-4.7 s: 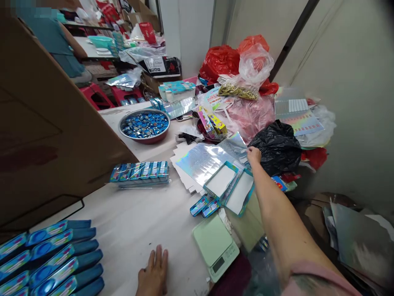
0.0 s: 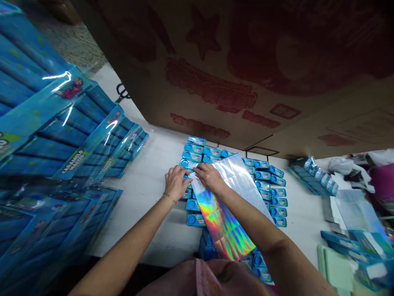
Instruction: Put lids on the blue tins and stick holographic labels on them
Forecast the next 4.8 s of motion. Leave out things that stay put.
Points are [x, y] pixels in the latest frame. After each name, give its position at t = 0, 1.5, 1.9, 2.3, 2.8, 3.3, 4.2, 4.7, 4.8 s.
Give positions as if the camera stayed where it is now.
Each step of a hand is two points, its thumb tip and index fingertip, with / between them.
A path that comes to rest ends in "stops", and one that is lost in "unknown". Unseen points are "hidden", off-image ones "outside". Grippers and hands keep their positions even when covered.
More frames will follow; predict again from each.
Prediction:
left hand: [191, 179]/[189, 175] [182, 145]/[182, 145] [186, 146]/[185, 146] [195, 173]/[194, 166] [200, 176]/[198, 177] [200, 175]/[199, 176] [200, 175]/[198, 175] [197, 180]/[200, 177] [195, 176]/[199, 172]
right hand: [195, 175]/[191, 170] [195, 147]/[195, 151] [198, 146]/[197, 147] [206, 165]/[202, 160] [209, 179]/[204, 174] [207, 178]/[204, 171] [207, 178]/[206, 177] [217, 172]/[216, 175] [219, 174]/[218, 177]

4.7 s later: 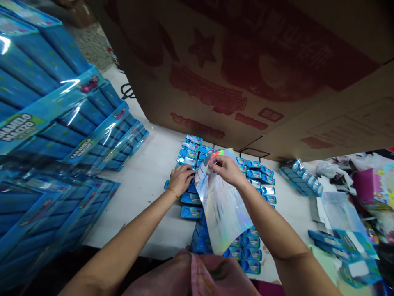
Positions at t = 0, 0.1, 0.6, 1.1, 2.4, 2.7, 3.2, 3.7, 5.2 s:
holographic label sheet: [223, 200] [223, 202] [222, 197] [232, 203] stops
small holographic label: hidden hidden [193, 162] [183, 152] [188, 153] stops
left hand: [192, 174]/[195, 172] [190, 170]/[194, 167] [178, 159]/[186, 159] [177, 149]/[172, 143] [202, 166]/[200, 159] [206, 168]/[204, 167] [206, 166]/[204, 167] [205, 165]/[204, 166] [174, 155]/[174, 157]
right hand: [210, 165]/[209, 168] [212, 166]/[211, 169] [200, 160]/[201, 162] [193, 153]/[191, 155] [207, 165]/[202, 160] [208, 168]/[206, 164] [213, 172]/[210, 171] [209, 170]/[205, 166] [188, 158]/[188, 162]

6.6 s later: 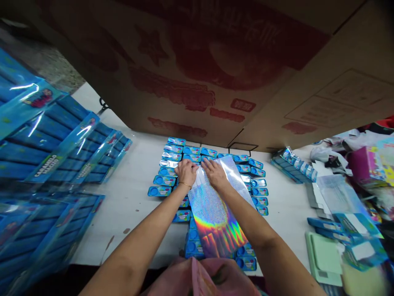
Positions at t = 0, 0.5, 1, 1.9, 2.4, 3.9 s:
holographic label sheet: [219, 206] [219, 206] [219, 206] [221, 216] stops
small holographic label: hidden hidden hidden [213, 176] [198, 185] [203, 192]
left hand: [198, 166]/[196, 168] [198, 167]/[196, 169] [198, 167]/[195, 169] [213, 182]/[211, 174] [199, 187]/[199, 186] [203, 198]/[199, 193]
right hand: [207, 171]/[201, 164] [210, 173]/[209, 173] [204, 168]/[204, 169] [215, 176]/[215, 176] [201, 187]/[197, 187] [209, 191]/[209, 191]

